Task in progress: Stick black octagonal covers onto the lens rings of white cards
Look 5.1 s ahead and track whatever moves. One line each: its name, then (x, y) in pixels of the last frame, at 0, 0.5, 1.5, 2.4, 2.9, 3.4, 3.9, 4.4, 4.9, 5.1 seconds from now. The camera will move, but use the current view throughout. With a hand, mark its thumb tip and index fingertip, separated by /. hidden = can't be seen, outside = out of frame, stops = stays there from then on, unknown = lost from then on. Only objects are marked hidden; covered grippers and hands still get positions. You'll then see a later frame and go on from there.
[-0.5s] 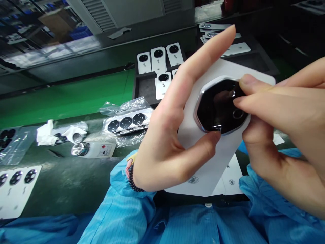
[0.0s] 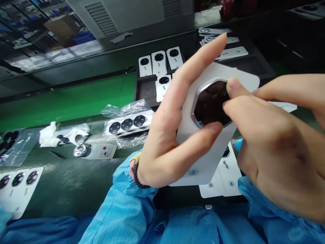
white card with lens ring: (206, 136) hidden (230, 157) (217, 146) (227, 147) (232, 142) (232, 141) (231, 142) (231, 134) (216, 130)
black octagonal cover: (213, 104) hidden (239, 127) (219, 110) (228, 108) (235, 107) (234, 106) (231, 103) (229, 100) (212, 99)

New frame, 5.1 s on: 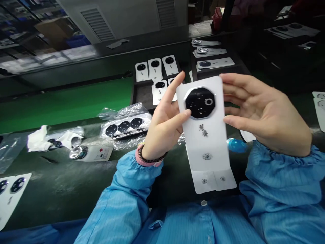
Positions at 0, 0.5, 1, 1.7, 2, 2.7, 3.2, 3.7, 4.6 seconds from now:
white card with lens ring: (203, 176) (203, 176) (214, 169) (203, 175) (201, 179) (183, 163) (186, 158) (192, 154) hidden
white card with lens ring: (204, 127) (194, 164) (200, 168) (198, 175) (197, 173) (193, 163) (195, 160) (196, 158) hidden
white card with lens ring: (223, 176) (223, 176) (219, 161) (204, 152) (195, 152) (180, 161) (185, 155) (192, 151) hidden
black octagonal cover: (200, 102) (192, 148) (199, 153) (199, 158) (198, 156) hidden hidden hidden hidden
left hand: (194, 110)/(183, 72) (190, 152)/(182, 133) (197, 165)/(188, 140) (198, 171)/(200, 146) (198, 168)/(190, 141) (192, 164)/(194, 158) (191, 162)/(194, 156) (187, 159)/(190, 160) (161, 92)/(156, 92)
right hand: (220, 118)/(216, 80) (229, 174)/(222, 161) (227, 168)/(223, 154) (212, 156)/(210, 151) (198, 164)/(198, 148) (197, 159)/(195, 156) (193, 163)/(192, 150) (190, 159)/(186, 154) (188, 160)/(179, 148)

